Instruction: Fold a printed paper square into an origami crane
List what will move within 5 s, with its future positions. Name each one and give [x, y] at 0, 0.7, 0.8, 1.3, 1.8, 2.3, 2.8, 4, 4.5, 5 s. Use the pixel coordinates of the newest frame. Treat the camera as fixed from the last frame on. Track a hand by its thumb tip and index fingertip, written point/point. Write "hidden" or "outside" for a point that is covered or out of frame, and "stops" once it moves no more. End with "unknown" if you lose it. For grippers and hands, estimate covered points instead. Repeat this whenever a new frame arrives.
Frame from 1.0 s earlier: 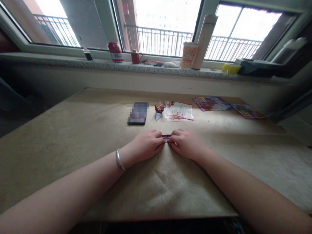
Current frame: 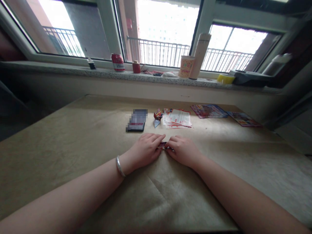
folded printed origami paper: [163, 146] [165, 146] [165, 146] [164, 147] [164, 148] [165, 146] [165, 147] [168, 148] stops
left hand: [161, 148]/[166, 139] [162, 148]/[164, 148] [162, 148]/[164, 148] [162, 147]/[162, 148] [162, 145]/[161, 146] [163, 145]/[161, 146] [163, 147]/[162, 146] stops
right hand: [168, 149]/[167, 148] [168, 149]/[167, 148] [168, 149]/[167, 148] [166, 146]/[166, 146] [167, 143]/[167, 145] [167, 142]/[166, 144] [167, 147]/[167, 146] [175, 149]/[175, 149] [177, 147]/[176, 149] [180, 147]/[179, 148]

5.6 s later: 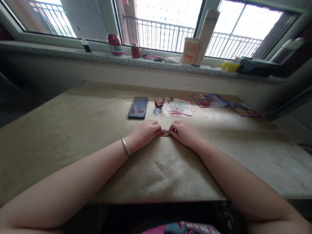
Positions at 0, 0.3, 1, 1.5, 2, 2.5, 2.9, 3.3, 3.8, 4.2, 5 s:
folded printed origami paper: [165, 133] [165, 133] [167, 132] [165, 131] [166, 132] [166, 131] [167, 131] [171, 131] [172, 131] [173, 130] [170, 138]
left hand: [161, 132]/[159, 134] [158, 131]/[156, 133] [163, 131]/[162, 132] [163, 130]/[162, 131] [164, 131]/[162, 134] [164, 133]/[164, 134] [163, 134]/[166, 135] [162, 134]/[167, 135] [164, 134]/[171, 134] [165, 136]/[170, 133] [168, 139]/[171, 137]
right hand: [171, 132]/[171, 133] [172, 132]/[173, 133] [170, 131]/[168, 131] [168, 131]/[168, 131] [168, 132]/[168, 133] [168, 135]/[168, 134] [171, 135]/[170, 136] [177, 133]/[175, 135] [180, 132]/[179, 134] [182, 130]/[180, 131] [175, 136]/[173, 136]

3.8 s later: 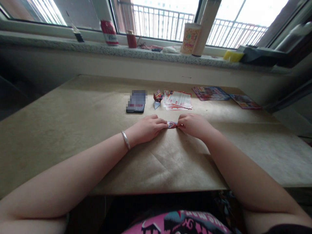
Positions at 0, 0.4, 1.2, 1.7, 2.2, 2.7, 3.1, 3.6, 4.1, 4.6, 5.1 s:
folded printed origami paper: [172, 125] [172, 124] [169, 132] [167, 131] stops
left hand: [163, 128]/[170, 127] [164, 130]/[169, 127] [167, 133]/[170, 131] [165, 131]/[166, 129] [164, 131]/[165, 130] [166, 131]/[163, 130] stops
right hand: [179, 126]/[178, 128] [181, 123]/[180, 124] [174, 130]/[172, 130] [172, 131]/[169, 130] [172, 130]/[171, 130] [174, 128]/[172, 129] [171, 129]/[170, 130] [171, 129]/[170, 129] [169, 130]/[168, 129] [168, 127]/[171, 129] [169, 125]/[172, 128]

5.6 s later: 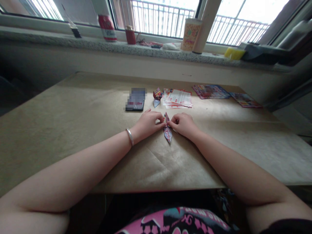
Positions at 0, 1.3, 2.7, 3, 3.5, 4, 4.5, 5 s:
left hand: [166, 124]/[163, 124] [166, 125]/[166, 125] [164, 125]/[166, 119] [166, 124]/[164, 123] [163, 125]/[162, 127] [162, 125]/[164, 125] [163, 126]/[164, 126] [164, 127]/[163, 127]

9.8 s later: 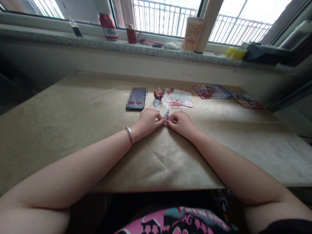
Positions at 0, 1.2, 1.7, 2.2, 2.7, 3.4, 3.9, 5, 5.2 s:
left hand: [164, 121]/[161, 123] [165, 122]/[165, 121] [165, 122]/[165, 121] [165, 122]/[166, 117] [165, 121]/[167, 118] [168, 124]/[166, 118] [165, 123]/[165, 114] [166, 122]/[164, 113] [166, 123]/[167, 113]

